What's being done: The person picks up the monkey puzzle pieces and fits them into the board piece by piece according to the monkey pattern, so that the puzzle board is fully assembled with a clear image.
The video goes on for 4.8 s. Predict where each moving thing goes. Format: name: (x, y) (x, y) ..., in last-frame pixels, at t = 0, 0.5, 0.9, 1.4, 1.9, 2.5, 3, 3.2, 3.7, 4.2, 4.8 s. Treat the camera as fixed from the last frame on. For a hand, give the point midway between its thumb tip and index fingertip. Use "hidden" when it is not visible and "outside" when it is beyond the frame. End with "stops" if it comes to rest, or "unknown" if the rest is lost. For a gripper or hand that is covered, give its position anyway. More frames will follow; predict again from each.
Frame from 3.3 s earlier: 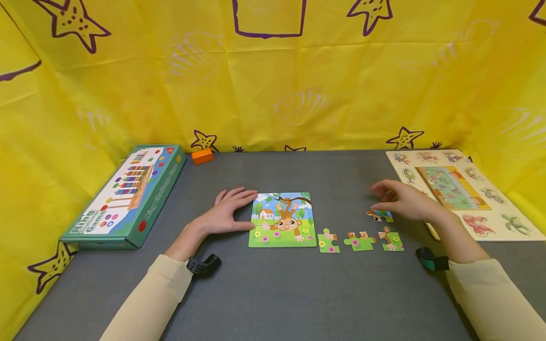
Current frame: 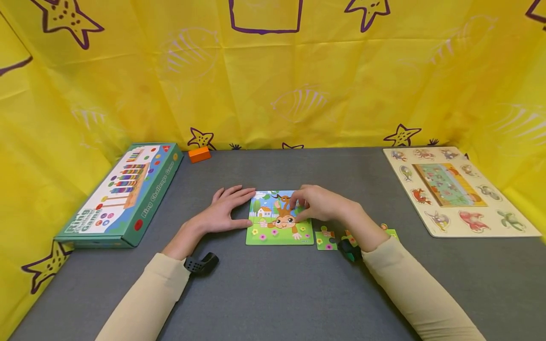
green corner puzzle piece with two flowers: (326, 241) (326, 241) (326, 241) (326, 241) (327, 245) (322, 238) (281, 230) (269, 232) (263, 230) stops
right hand: (290, 218) (291, 219) (305, 217) (320, 232) (324, 239) (318, 228) (278, 220) (267, 221) (259, 221) (258, 229) (258, 231)

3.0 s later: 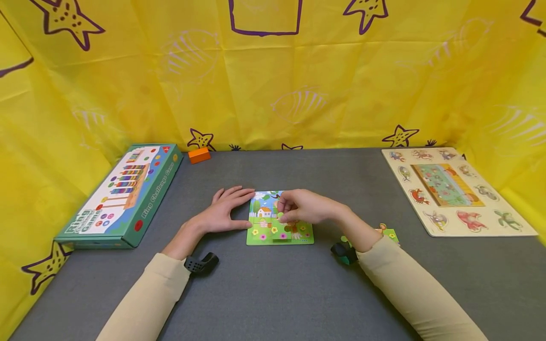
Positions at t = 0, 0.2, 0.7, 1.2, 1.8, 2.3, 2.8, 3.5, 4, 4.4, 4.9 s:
green corner puzzle piece with two flowers: (281, 230) (269, 232) (263, 230) stops
green edge puzzle piece with pink flower: (360, 238) (360, 238) (360, 238) (360, 238) (360, 238) (360, 238) (360, 238) (359, 240) (358, 239) (359, 238) (330, 228)
right hand: (278, 220) (266, 221) (258, 221) (258, 229) (258, 231) (277, 222) (315, 226) (349, 236) (351, 241) (349, 236) (324, 224)

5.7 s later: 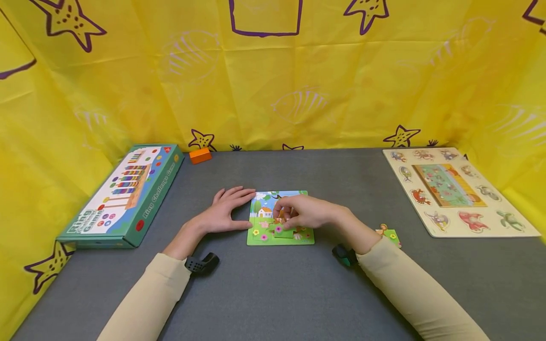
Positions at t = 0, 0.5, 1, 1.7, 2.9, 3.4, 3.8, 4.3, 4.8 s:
green corner puzzle piece with monkey hand: (390, 236) (390, 236) (390, 236) (390, 236) (390, 236) (391, 237) (390, 237) (390, 236) (364, 230)
right hand: (276, 226) (271, 229) (272, 233) (300, 217) (381, 220) (384, 232) (385, 237) (385, 229) (359, 221)

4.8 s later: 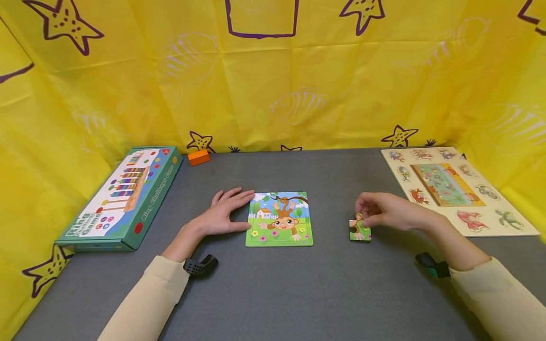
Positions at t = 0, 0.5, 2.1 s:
green corner puzzle piece with monkey hand: (360, 230) (324, 225) hidden
right hand: (358, 222) (322, 216) unknown

